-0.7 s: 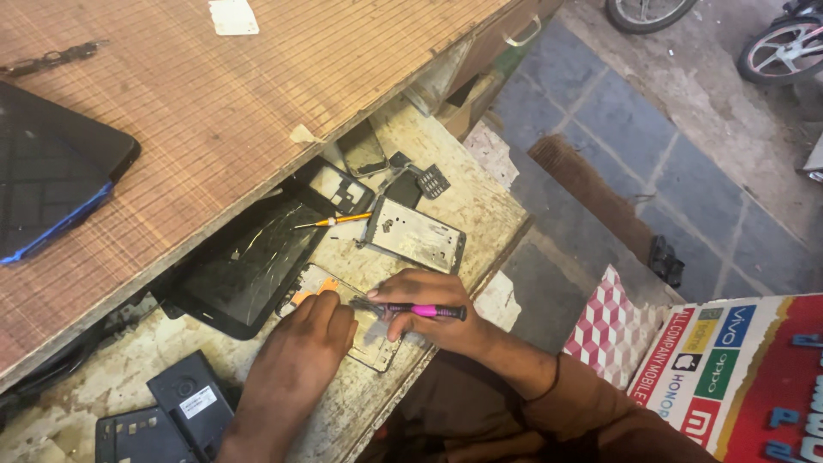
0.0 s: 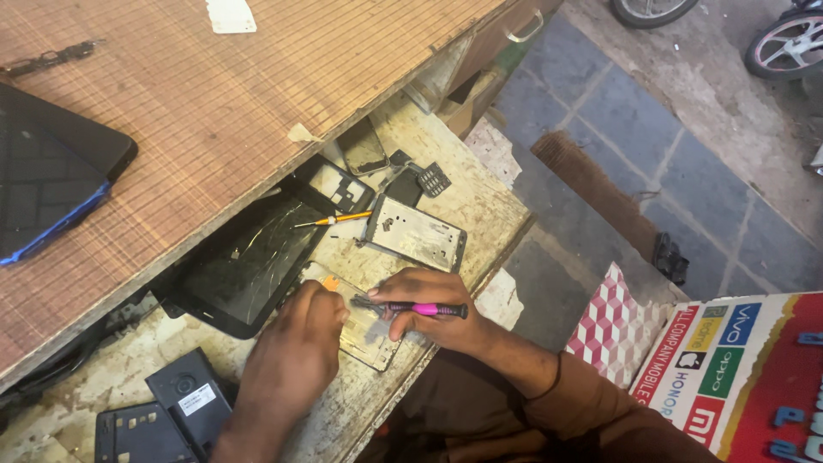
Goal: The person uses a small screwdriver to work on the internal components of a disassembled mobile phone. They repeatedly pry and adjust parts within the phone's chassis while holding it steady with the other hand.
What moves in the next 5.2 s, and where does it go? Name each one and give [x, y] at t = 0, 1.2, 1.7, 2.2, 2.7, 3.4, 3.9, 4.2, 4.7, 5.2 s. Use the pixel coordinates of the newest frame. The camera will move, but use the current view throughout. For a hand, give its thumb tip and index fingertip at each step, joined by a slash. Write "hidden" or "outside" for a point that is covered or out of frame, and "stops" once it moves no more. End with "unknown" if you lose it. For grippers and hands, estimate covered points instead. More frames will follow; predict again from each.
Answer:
pink and black screwdriver: [422, 309] [439, 305] [430, 305] [428, 304] [425, 304] [426, 302] [428, 308] [426, 309] [433, 304] [436, 298]
left hand: [343, 313]/[333, 311] [327, 329]/[340, 315] [336, 341]/[342, 327] [331, 344]/[345, 309] [317, 312]/[306, 305] [243, 294]/[225, 311] [273, 297]/[255, 301] [297, 299]/[287, 267] [327, 317]/[316, 287] [330, 325]/[319, 290]
right hand: [388, 344]/[371, 297] [434, 313]/[398, 298] [416, 316]/[388, 299] [406, 319]/[383, 300] [402, 319]/[382, 298] [406, 319]/[381, 298] [437, 319]/[379, 300] [437, 317]/[380, 299] [440, 309]/[382, 291] [447, 298]/[385, 284]

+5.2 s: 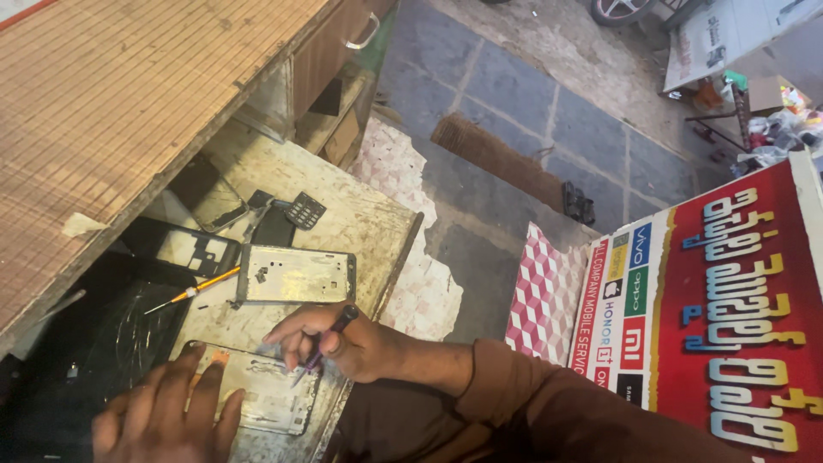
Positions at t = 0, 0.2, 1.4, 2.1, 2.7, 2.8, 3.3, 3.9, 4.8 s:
pink and black screwdriver: [327, 340] [327, 339] [326, 368] [348, 387] [331, 380] [333, 377] [326, 375] [324, 358] [327, 365]
left hand: [236, 397]/[210, 366] [240, 396]/[209, 362] [257, 421]/[220, 359] [258, 420]/[244, 367] [253, 422]/[241, 368] [253, 425]/[238, 369] [236, 420]/[212, 359] [241, 425]/[214, 362] [244, 423]/[216, 361]
right hand: [331, 340]/[271, 340] [329, 341]/[274, 338] [298, 380]/[287, 372] [325, 393]/[303, 393] [306, 388]/[287, 385] [307, 386]/[289, 383] [314, 395]/[297, 387] [312, 384]/[287, 370] [317, 390]/[289, 378]

